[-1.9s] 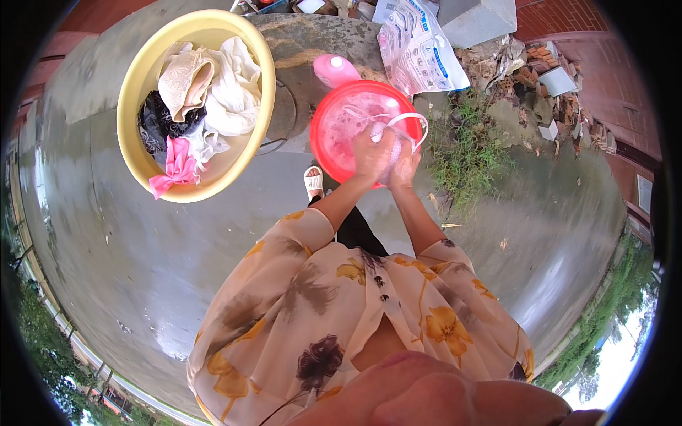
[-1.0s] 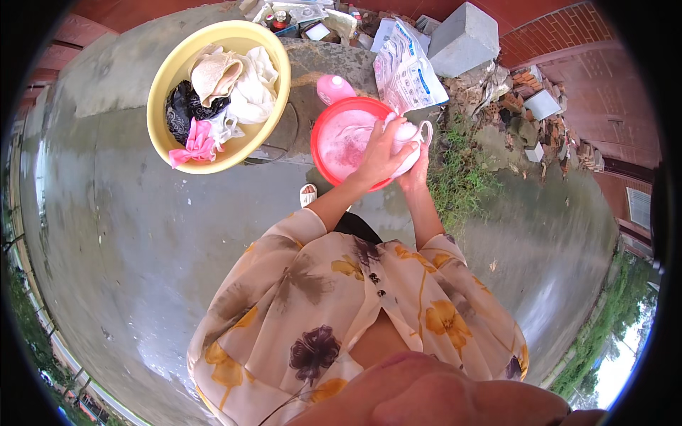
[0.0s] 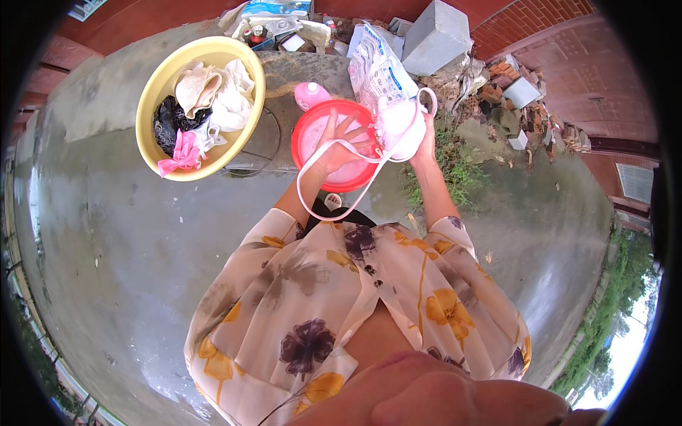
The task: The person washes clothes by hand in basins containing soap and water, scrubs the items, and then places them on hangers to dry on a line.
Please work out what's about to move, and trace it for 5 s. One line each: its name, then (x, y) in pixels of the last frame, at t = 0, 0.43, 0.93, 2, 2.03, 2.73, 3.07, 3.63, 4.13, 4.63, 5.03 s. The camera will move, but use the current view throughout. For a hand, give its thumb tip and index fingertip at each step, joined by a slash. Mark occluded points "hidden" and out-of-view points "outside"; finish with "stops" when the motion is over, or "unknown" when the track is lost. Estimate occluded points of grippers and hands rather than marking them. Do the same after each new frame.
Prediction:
pale pink bag with a cartoon face and straps: (402, 128) (367, 134) (377, 141) (149, 38) (152, 47) (203, 100) (186, 81) (188, 86) (176, 82) stops
white garment: (233, 98) (233, 98) (233, 98) (233, 98) (233, 98) (233, 98) (232, 84) (246, 114) (184, 81) (194, 110) (232, 123)
left hand: (328, 110)/(360, 113) (345, 115)/(366, 115) (355, 120)/(367, 127) (139, 111)/(155, 104) (140, 111)/(156, 105) (202, 118)/(185, 99) (165, 93)/(170, 72) (219, 125)/(219, 85) (216, 118)/(218, 86) (176, 114)/(177, 104) (227, 126)/(229, 106)
right hand: (423, 112)/(406, 105) (371, 122)/(372, 115) (387, 124)/(380, 124) (134, 33)/(147, 9) (142, 51)/(148, 26) (229, 94)/(231, 87) (218, 119)/(226, 85) (248, 110)/(261, 91) (199, 47)/(202, 44) (225, 103)/(243, 88) (235, 116)/(248, 101)

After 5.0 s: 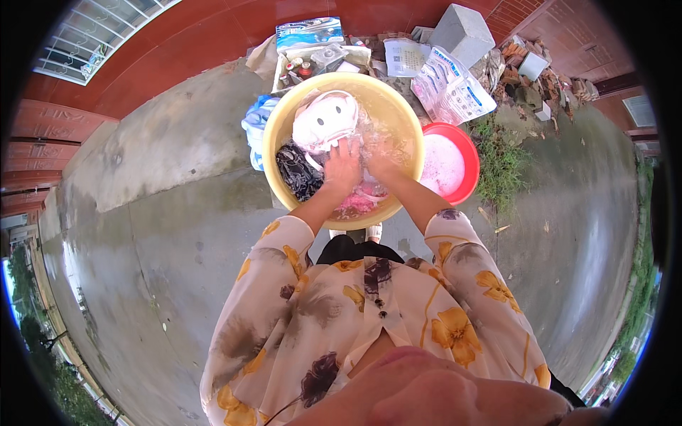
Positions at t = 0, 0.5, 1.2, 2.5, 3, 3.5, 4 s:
pale pink bag with a cartoon face and straps: (325, 120) (325, 120) (328, 122) (357, 163) (342, 170) hidden hidden
white garment: (367, 160) (363, 150) (359, 155) hidden hidden (382, 127) hidden
black patterned garment: (297, 170) (297, 170) (315, 173) (311, 130) (316, 134) (324, 134) (307, 140)
beige cloth: hidden hidden hidden hidden (342, 132) (360, 174) (367, 170)
left hand: (359, 163)/(355, 143) (349, 156)/(344, 145) (290, 106)/(314, 103) (333, 128)/(316, 119) (295, 105)/(313, 105) (338, 159)/(321, 137) (338, 148)/(322, 135)
right hand: (362, 152)/(367, 135) (365, 131)/(365, 126) (365, 95)/(354, 100) (343, 116)/(351, 113) (348, 134)/(353, 126) (354, 145)/(367, 116) (341, 128)/(346, 114)

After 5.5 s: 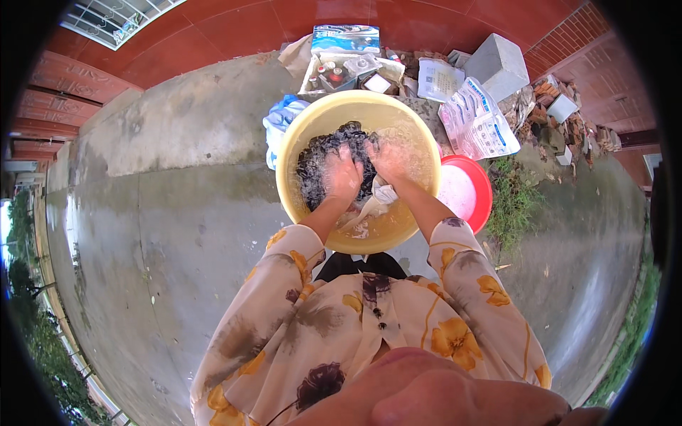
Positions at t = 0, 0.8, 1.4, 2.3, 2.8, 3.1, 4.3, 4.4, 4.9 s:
pale pink bag with a cartoon face and straps: hidden hidden hidden hidden hidden (381, 183) (377, 197) (377, 190) (371, 181)
white garment: (382, 192) (384, 160) (381, 200) (392, 178) (377, 201) (381, 136) (365, 157) (368, 151) (372, 149)
black patterned garment: (328, 162) (344, 200) (334, 196) (340, 228) (349, 220) (345, 197) (324, 196) stops
bright pink cloth: (361, 221) (361, 221) (361, 221) (361, 221) (361, 221) (361, 221) (337, 148) (345, 140) (335, 130)
left hand: (357, 163)/(342, 144) (355, 152)/(327, 131) (356, 177)/(342, 155) (347, 159)/(328, 135) (369, 175)/(350, 150) (367, 161)/(350, 148) (365, 178)/(353, 162) (364, 169)/(350, 154) (355, 158)/(343, 146)
right hand: (365, 146)/(380, 138) (370, 191)/(375, 174) (365, 162)/(373, 158) (370, 183)/(372, 177) (373, 163)/(387, 140) (371, 149)/(383, 135) (371, 152)/(384, 139) (369, 146)/(382, 132) (379, 130)/(388, 130)

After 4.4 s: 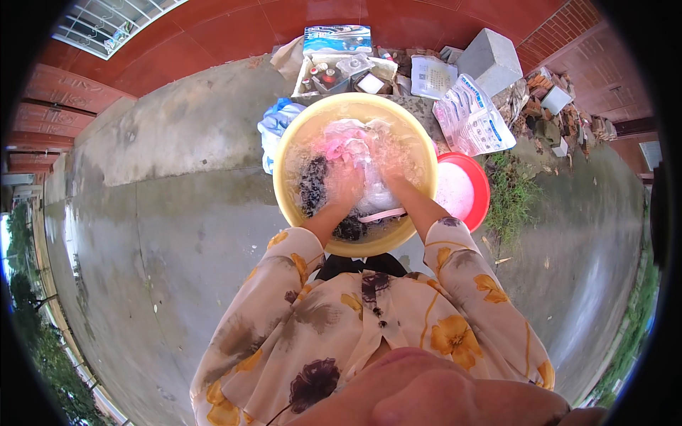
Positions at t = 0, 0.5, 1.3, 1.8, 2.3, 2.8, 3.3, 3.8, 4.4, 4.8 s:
pale pink bag with a cartoon face and straps: (373, 192) (367, 183) (372, 212) (372, 212) hidden hidden hidden hidden hidden hidden
white garment: (362, 152) (366, 150) (373, 147) (393, 179) (386, 163) (360, 177) (360, 179) (374, 179) (375, 155) (349, 190)
bright pink cloth: (339, 143) (328, 134) (333, 132) stops
left hand: (359, 171)/(344, 156) (350, 160)/(338, 149) (366, 169)/(355, 149) (361, 137)/(350, 126) (340, 150)/(349, 145) (351, 179)/(333, 145) (342, 171)/(335, 155) (341, 168)/(338, 164) (255, 78)/(273, 80) (315, 153)/(309, 149)
right hand: (364, 147)/(376, 132) (373, 131)/(382, 131) (380, 164)/(387, 152) (402, 154)/(396, 152) (431, 129)/(411, 111) (382, 180)/(390, 154) (389, 179)/(391, 175) (411, 152)/(399, 153) (492, 102)/(471, 97) (384, 205)/(386, 207)

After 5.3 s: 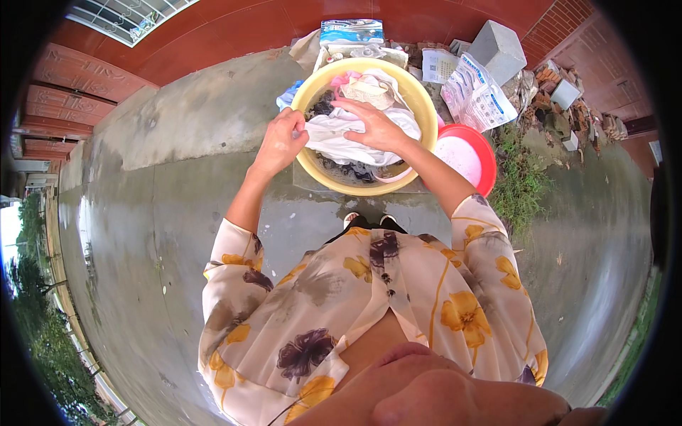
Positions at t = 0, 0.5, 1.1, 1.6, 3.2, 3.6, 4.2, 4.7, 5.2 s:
white garment: (352, 136) (355, 110) (358, 114) (370, 91) (376, 125) (367, 135) (374, 140) (372, 92) (381, 138)
left hand: (303, 133)/(298, 128) (372, 137)/(357, 133) (294, 95)/(298, 94) (284, 72)/(285, 50) (307, 94)/(306, 83) (365, 140)/(361, 122) (351, 124)/(351, 116) outside (357, 123)/(357, 112)
right hand: (348, 131)/(339, 107) (326, 56)/(337, 66) (416, 79)/(417, 75) (441, 31)/(442, 42) (436, 84)/(438, 82) (388, 122)/(393, 118) (394, 115)/(397, 116) outside (402, 119)/(409, 117)

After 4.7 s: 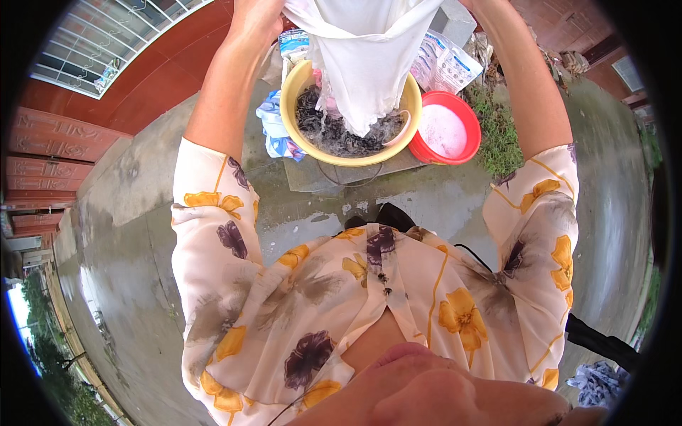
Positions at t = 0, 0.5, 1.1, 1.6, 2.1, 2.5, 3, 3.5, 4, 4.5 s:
white garment: (361, 55) (369, 112) (367, 111) (374, 54) (347, 113) (370, 106) (357, 46) (373, 74) (364, 67) (363, 89)
left hand: outside (344, 103)/(342, 94) (359, 111)/(355, 109) (286, 7)/(288, 7) (352, 117)/(349, 111) (357, 84)/(358, 77) (378, 83)/(350, 56) (360, 68)/(362, 46) (359, 46)/(364, 25) (341, 44)/(364, 39)
right hand: outside (384, 90)/(389, 88) (373, 105)/(378, 106) outside (370, 112)/(375, 108) (364, 92)/(363, 75) outside (416, 92)/(419, 74) (360, 75)/(352, 53) (373, 64)/(344, 78)

